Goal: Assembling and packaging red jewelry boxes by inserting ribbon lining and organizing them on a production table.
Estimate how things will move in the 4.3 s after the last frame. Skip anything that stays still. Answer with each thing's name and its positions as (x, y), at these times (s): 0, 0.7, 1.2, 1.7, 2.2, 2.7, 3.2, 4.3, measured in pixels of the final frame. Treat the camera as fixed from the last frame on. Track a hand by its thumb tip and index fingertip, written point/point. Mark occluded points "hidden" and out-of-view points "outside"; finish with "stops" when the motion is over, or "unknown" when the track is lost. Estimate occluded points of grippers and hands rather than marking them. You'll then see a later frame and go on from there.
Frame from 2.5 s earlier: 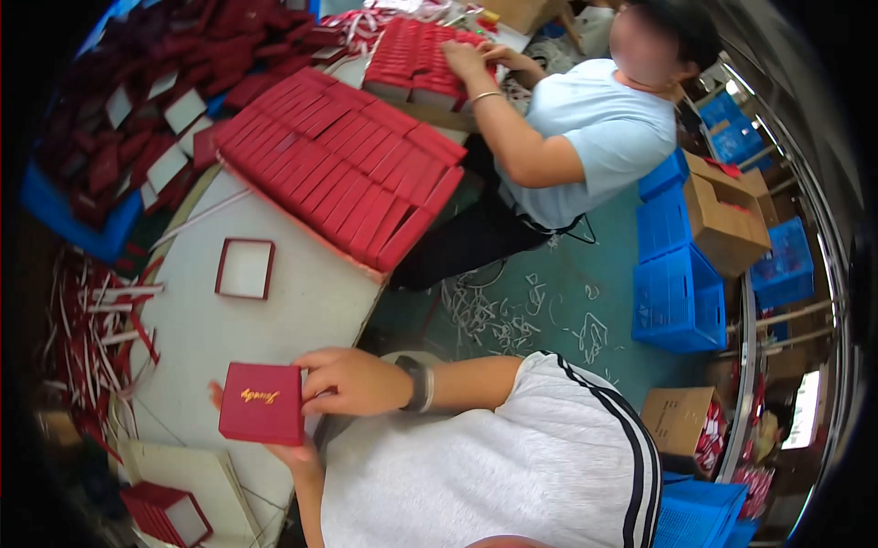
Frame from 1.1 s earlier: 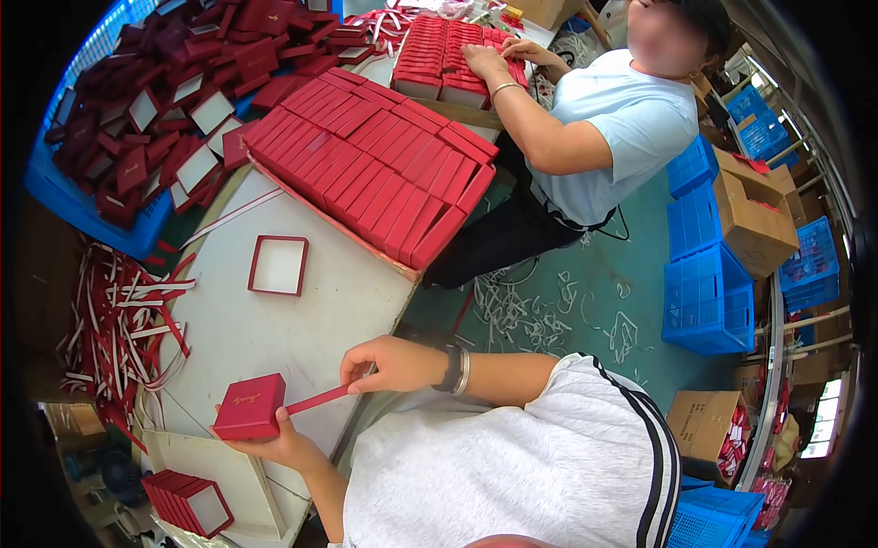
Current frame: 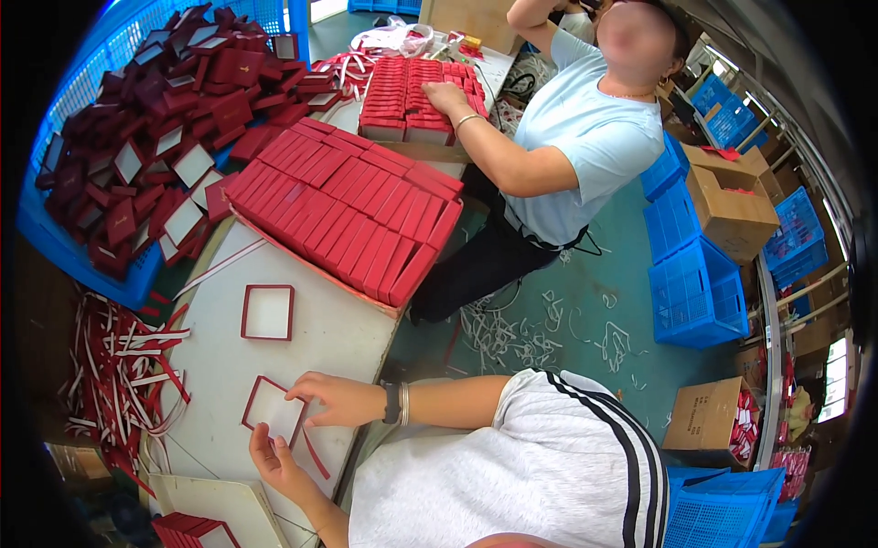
red box lid with gold lettering: (273, 410) (269, 417) (274, 419) (267, 420) (283, 458) (257, 467) (267, 461) (277, 450)
red ribbon strip: (314, 453) (315, 454) (322, 468) (300, 452) (320, 475) (310, 461) (299, 456) (295, 446)
left hand: (277, 441)/(256, 426) (290, 455)/(285, 449) (310, 455)/(299, 449) outside (319, 492)/(231, 448) (268, 473)/(224, 474) (266, 481)/(235, 478) (262, 479)/(242, 462)
right hand: (314, 429)/(289, 400) (317, 424)/(296, 396) (321, 453)/(273, 381) (309, 445)/(257, 381) (341, 463)/(282, 407) (337, 457)/(343, 450) (323, 435)/(332, 428) (310, 419)/(320, 417)

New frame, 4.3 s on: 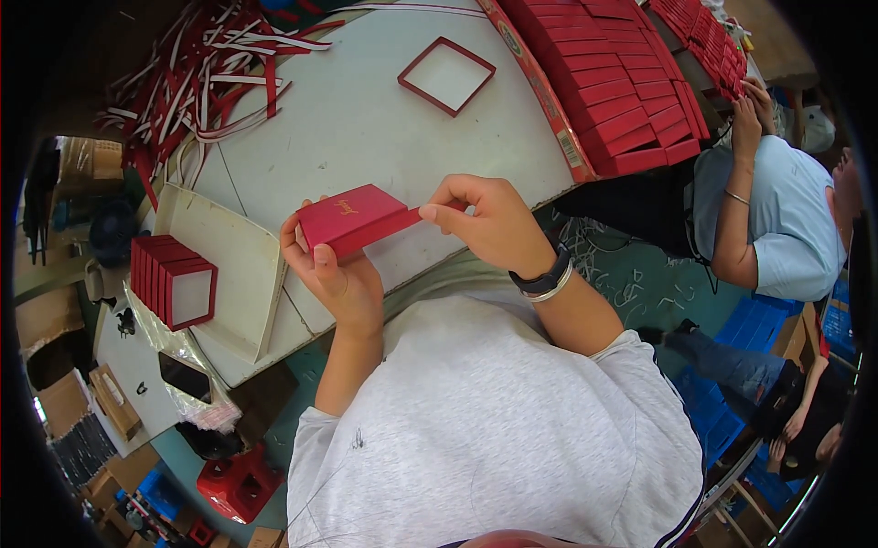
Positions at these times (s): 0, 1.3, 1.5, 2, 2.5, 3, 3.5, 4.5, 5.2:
red box lid with gold lettering: (353, 222) (331, 233) (348, 233) (345, 250) (298, 242) (314, 231) (317, 221) (323, 219) (341, 231)
red ribbon strip: (380, 230) (338, 268) (338, 268) (340, 268) (341, 269) (360, 236) (359, 221) (371, 207) (381, 227)
left hand: (312, 247)/(294, 213) (272, 258)/(294, 204) (305, 274)/(301, 211) (323, 317)/(290, 229) (277, 269)/(262, 229) (274, 259)/(281, 222) (285, 249)/(279, 220) (288, 247)/(290, 217) (302, 265)/(298, 222)
right hand: (426, 212)/(436, 217) (408, 250)/(396, 228) (418, 226)/(403, 228) (412, 240)/(408, 241) (395, 261)/(398, 253) (396, 241)/(399, 235) (402, 200)/(409, 198) (406, 182)/(407, 183) (386, 203)/(385, 212)

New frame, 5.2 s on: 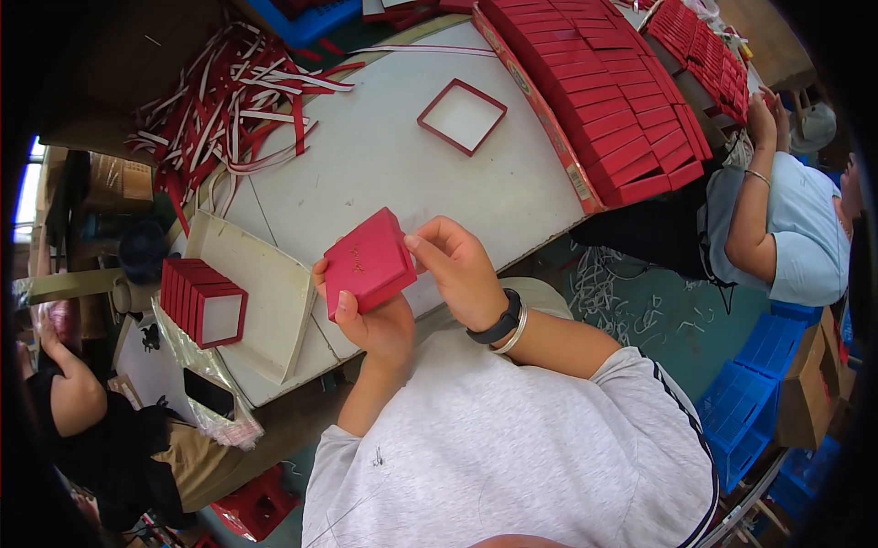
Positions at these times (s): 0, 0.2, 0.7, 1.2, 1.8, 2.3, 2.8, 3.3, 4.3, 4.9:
red box lid with gold lettering: (369, 263) (369, 272) (380, 271) (398, 247) (416, 292) (323, 368) (224, 327) stops
left hand: (334, 294)/(330, 254) (329, 307)/(328, 257) (330, 311)/(349, 241) (367, 293)/(343, 251) (417, 339)/(364, 270) (292, 394)/(267, 378) (253, 387)/(241, 388) (288, 367)/(273, 363) (281, 339)/(260, 331) (200, 396)/(204, 316)
right hand: (410, 238)/(410, 247) (411, 237)/(410, 245) (410, 273)/(386, 285) (453, 225)/(422, 245) (471, 235)/(419, 250) (346, 314)/(326, 338) (226, 309)/(228, 320) (232, 308)/(235, 316) (252, 321)/(248, 319) (349, 307)/(312, 261)

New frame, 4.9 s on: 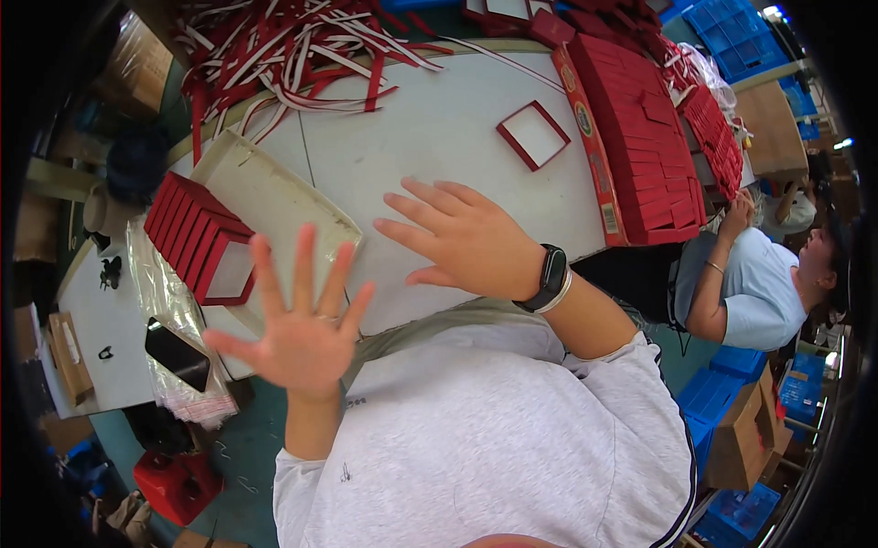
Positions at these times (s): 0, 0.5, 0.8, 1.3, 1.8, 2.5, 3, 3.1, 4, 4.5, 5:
right hand: (417, 277)/(395, 218) (616, 216)/(541, 182) (632, 237)/(554, 196) (652, 250)/(566, 203) (604, 230)/(533, 193) (589, 233)/(498, 205) unknown

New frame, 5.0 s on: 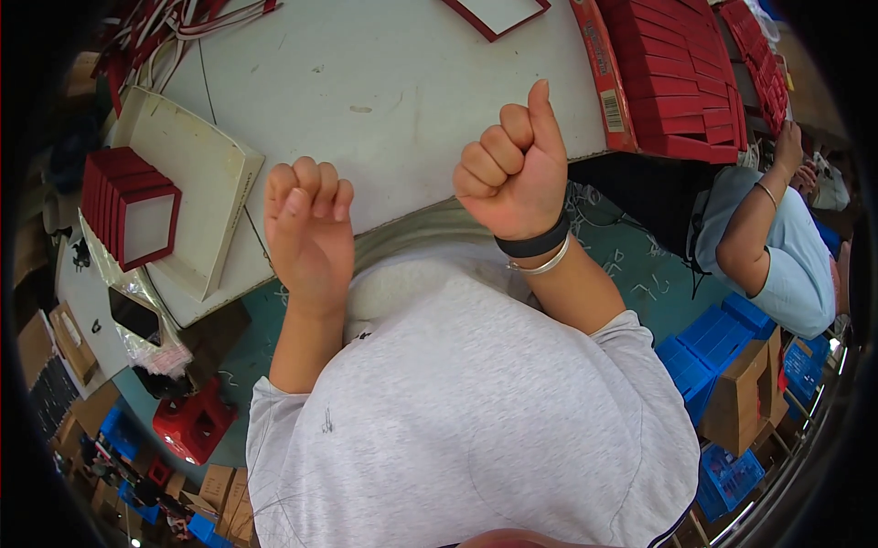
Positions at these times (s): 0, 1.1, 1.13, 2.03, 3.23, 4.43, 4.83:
red box lid with white interior: (497, 11) (497, 11) (497, 11) (434, 8) (393, 7) (330, 109) (343, 155)
red adhesive ribbon strip: hidden hidden hidden hidden outside (461, 198) (492, 144)

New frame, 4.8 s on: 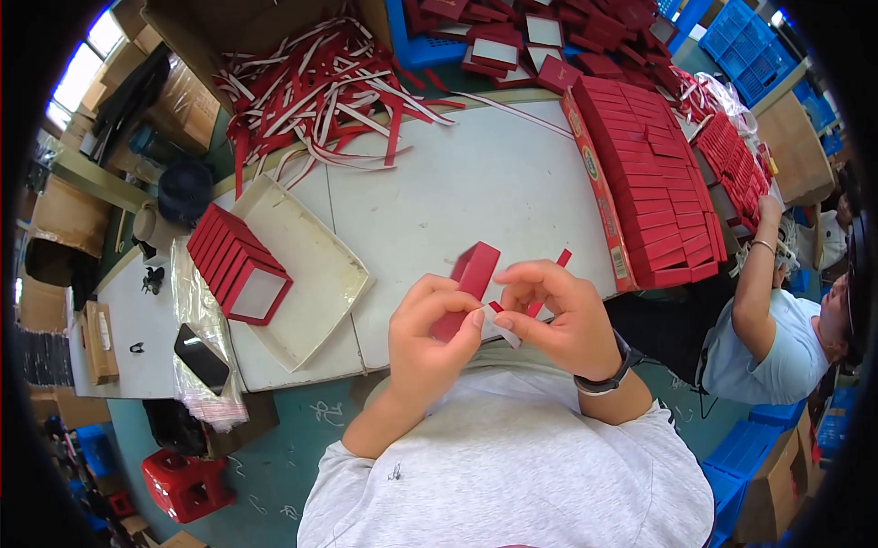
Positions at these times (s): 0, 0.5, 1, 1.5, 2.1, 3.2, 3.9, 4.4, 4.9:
red box lid with white interior: (466, 285) (430, 279) (453, 282) (446, 283) (481, 278) (472, 280) (496, 251) (557, 278) (558, 275)
red adhesive ribbon strip: (546, 285) (553, 278) (545, 283) (559, 276) (563, 277) (570, 281) (740, 355) outside outside
white backing strip: hidden hidden hidden hidden hidden hidden (633, 314) (641, 421) hidden
left hand: (479, 318)/(476, 310) (472, 314)/(474, 306) (498, 327)/(501, 314) (490, 330)/(501, 317) (525, 332)/(524, 312) (515, 332)/(523, 318) (539, 292)/(540, 284) (611, 329)/(617, 327) (611, 333)/(619, 329)
right hand: (501, 317)/(501, 284) (513, 314)/(516, 308) (519, 326)/(523, 317) (519, 330)/(522, 319) (547, 324)/(549, 315) (545, 334)/(549, 325) (810, 369)/(806, 369) unknown

